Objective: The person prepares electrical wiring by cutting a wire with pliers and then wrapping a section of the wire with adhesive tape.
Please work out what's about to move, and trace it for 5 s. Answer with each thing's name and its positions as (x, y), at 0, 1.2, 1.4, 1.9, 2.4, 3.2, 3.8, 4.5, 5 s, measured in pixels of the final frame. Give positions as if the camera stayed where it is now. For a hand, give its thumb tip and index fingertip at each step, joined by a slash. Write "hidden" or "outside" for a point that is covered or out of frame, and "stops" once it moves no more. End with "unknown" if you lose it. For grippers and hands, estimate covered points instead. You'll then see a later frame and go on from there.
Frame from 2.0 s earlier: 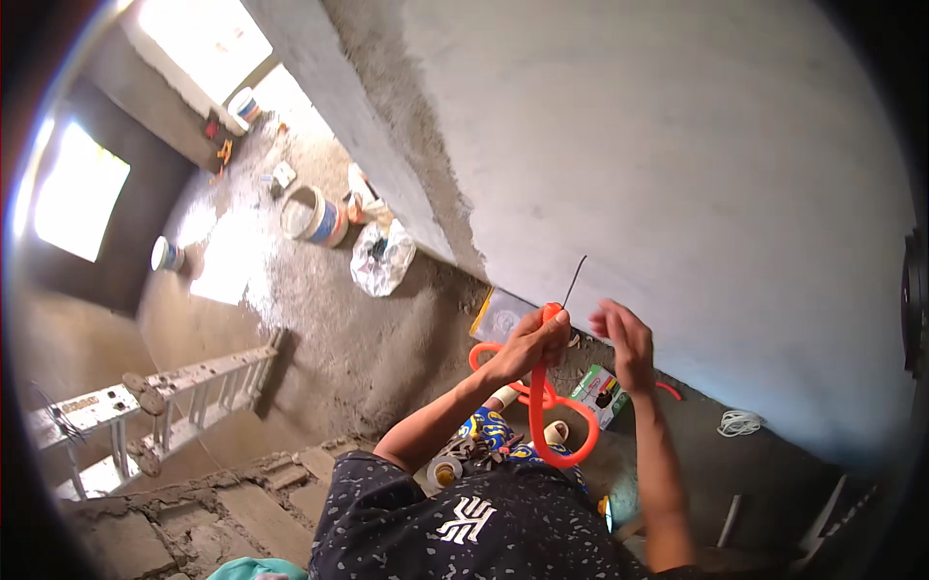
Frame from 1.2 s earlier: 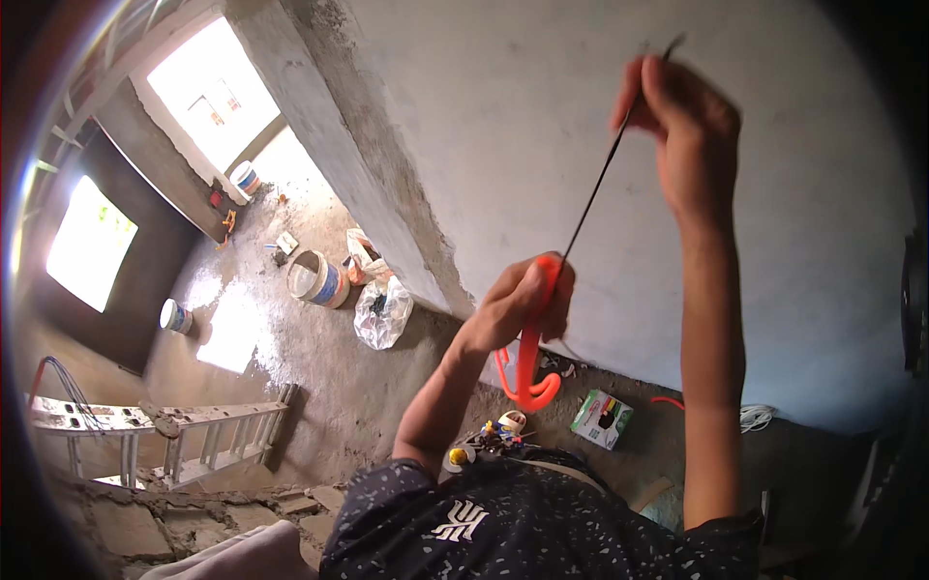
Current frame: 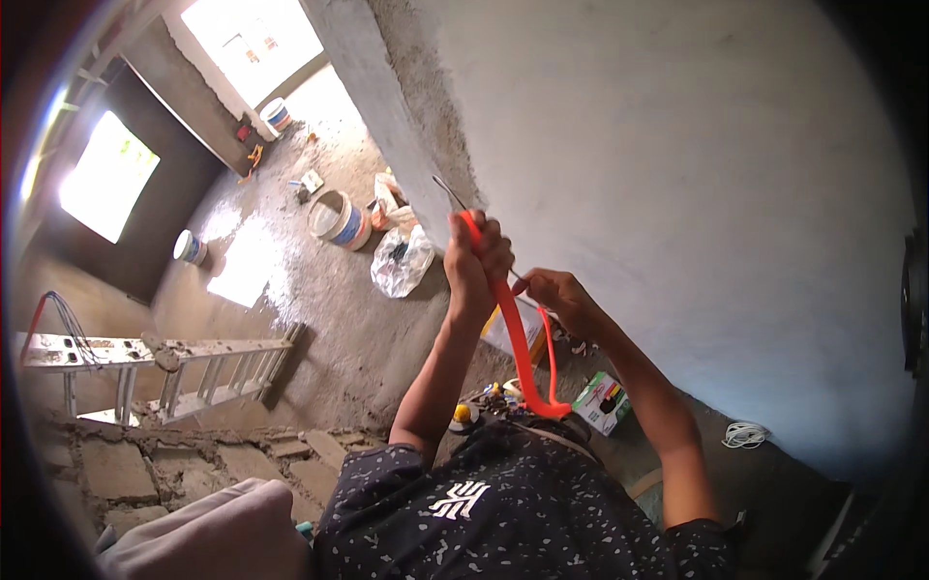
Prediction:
orange corrugated conduit: (518, 341) (404, 333) (390, 375) (391, 398) (516, 232) (482, 315) (431, 369) (377, 401) (362, 405)
thin black wire: (514, 275) (428, 331) (408, 369) (397, 387) (537, 266) (485, 304) (477, 384) (306, 343) (272, 335)
left hand: (452, 213)/(485, 226) (184, 226)/(198, 224) (175, 248)/(187, 247) (212, 305)/(228, 304) (327, 309)/(342, 324) (401, 248)/(408, 250) (301, 267)/(303, 272) (245, 306)/(254, 301) (222, 332)/(221, 330)
right hand: (521, 294)/(528, 304) (680, 475)/(695, 453) (695, 482)/(710, 459) (702, 476)/(720, 451) (587, 293)/(606, 289) (540, 365)/(558, 358) (634, 476)/(651, 459) (708, 500)/(717, 475) (706, 469)/(716, 442)

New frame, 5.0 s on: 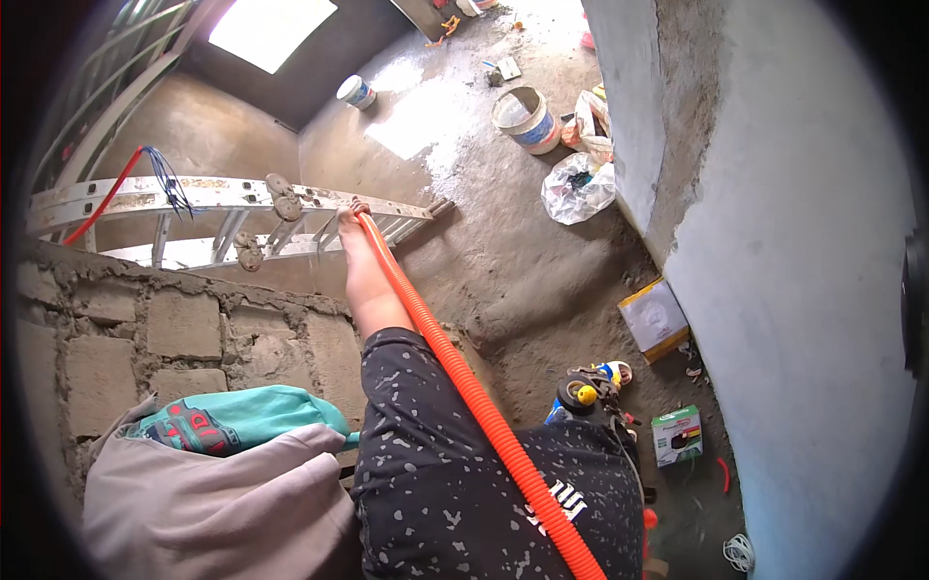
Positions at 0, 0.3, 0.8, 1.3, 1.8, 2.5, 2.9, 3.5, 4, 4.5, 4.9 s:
orange corrugated conduit: (472, 391) (482, 377) (482, 390) (755, 351) (738, 403) (676, 439) (710, 436) hidden hidden (716, 428) (699, 395)
thin black wire: (399, 267) (305, 225) (519, 280) (783, 372) (748, 394) (691, 437) (730, 445) hidden hidden hidden (764, 527)
left hand: (348, 204)/(348, 200) (362, 186)/(365, 182) (340, 201)/(349, 200) (501, 170)/(508, 167) (728, 385)/(763, 364) (626, 367)/(677, 373) (626, 295)/(658, 295) (746, 400)/(767, 383) (772, 418)/(781, 420) (711, 351)/(749, 345) (654, 285)/(686, 252)
right hand: outside outside outside (766, 447)/(777, 452) (726, 440)/(741, 425) (710, 512)/(728, 510) (735, 551)/(760, 545) (746, 429)/(757, 429) (740, 464)/(756, 455) (689, 491)/(711, 475) unknown

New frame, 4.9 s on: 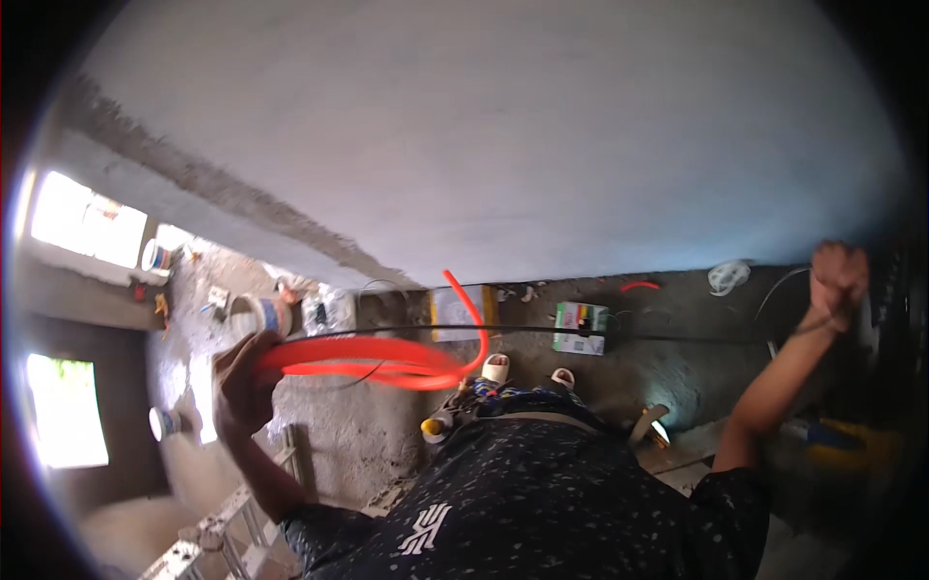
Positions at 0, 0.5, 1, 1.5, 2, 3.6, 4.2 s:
orange corrugated conduit: (399, 355) (471, 341) (419, 339) (403, 335) (424, 375) (454, 318) (575, 335)
thin black wire: (537, 329) (436, 320) (423, 325) (399, 307) (400, 357) (460, 304) hidden
left hand: (284, 363)/(275, 332) (405, 357)/(402, 325) (348, 363)/(343, 335) (333, 357)/(325, 331) (363, 391)/(361, 360) (334, 354)/(335, 330) (474, 304)/(488, 280)
right hand: (804, 284)/(815, 279) (493, 313)/(472, 295) (498, 361)/(489, 325) (489, 362)/(475, 327) (457, 345)/(425, 343) (611, 321)/(610, 295) (507, 318)/(509, 296)

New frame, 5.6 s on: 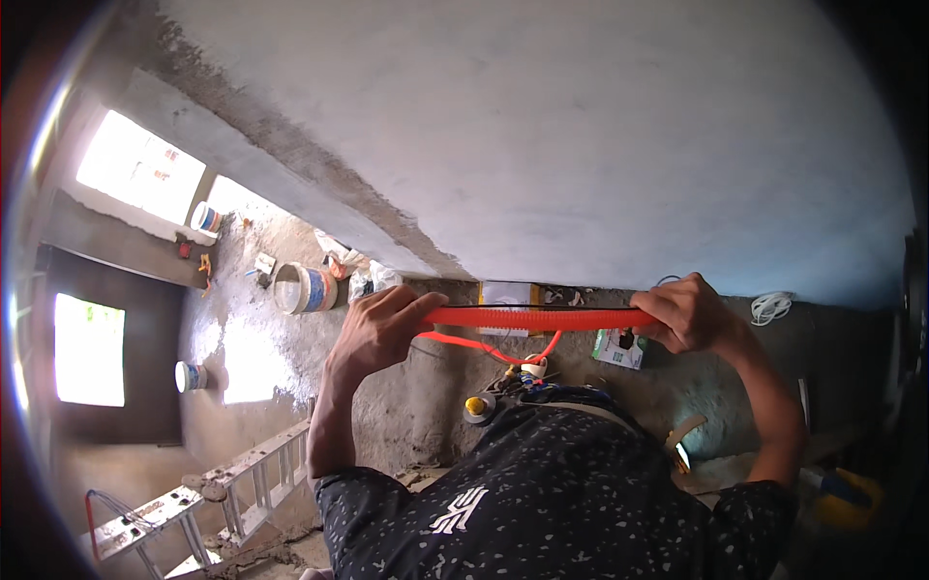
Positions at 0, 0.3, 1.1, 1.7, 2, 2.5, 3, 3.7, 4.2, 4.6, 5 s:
orange corrugated conduit: (515, 319) (511, 326) (465, 361) (443, 346) hidden hidden hidden hidden hidden hidden hidden
thin black wire: (530, 306) (504, 274) (541, 278) (598, 254) hidden hidden hidden hidden hidden hidden hidden
left hand: (421, 322)/(437, 298) (452, 314)/(457, 275) (391, 283)/(409, 258) (413, 276)/(431, 265) (457, 256)/(469, 255) (515, 246)/(527, 245) (520, 254)/(532, 253) (510, 259)/(523, 257) (513, 252)/(524, 249) (515, 246)/(526, 244) (518, 243)/(529, 240)
right hand: (635, 330)/(637, 304) (603, 326)/(612, 304) (666, 293)/(662, 291) (707, 267)/(701, 262) (708, 281)/(706, 279) (737, 300)/(734, 302) (739, 313)/(738, 322) (741, 293)/(744, 307) (740, 308)/(738, 310) (735, 313)/(733, 310) (731, 317)/(730, 311)

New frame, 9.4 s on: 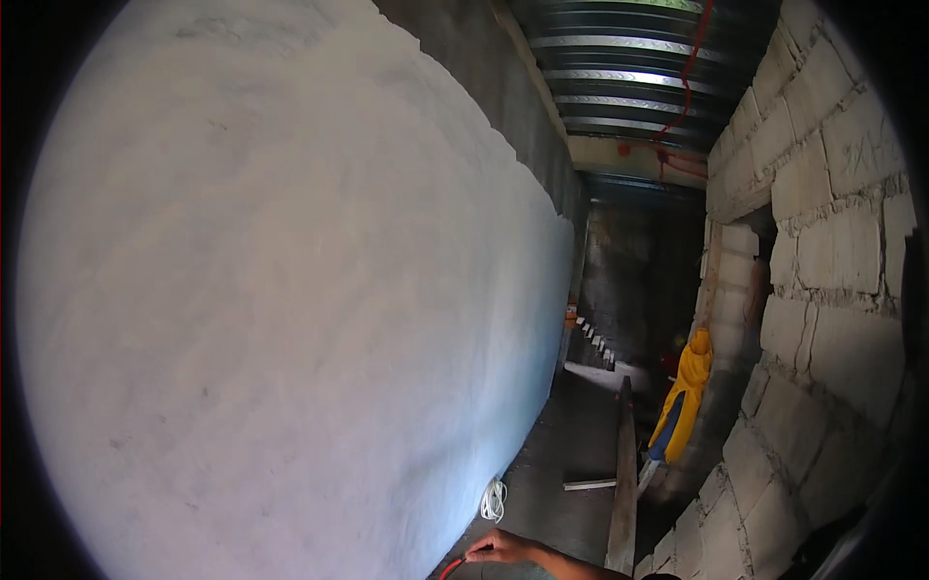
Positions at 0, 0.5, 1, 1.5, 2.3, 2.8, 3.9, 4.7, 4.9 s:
thin black wire: (456, 564) (457, 563) (457, 564) hidden hidden hidden outside outside outside
right hand: (469, 560)/(463, 557) (470, 559)/(465, 556) (469, 559)/(465, 558) (470, 558)/(466, 556) (448, 548)/(453, 548) (442, 550)/(446, 550) (463, 564)/(458, 561) (487, 548)/(484, 546) (480, 549)/(480, 548)

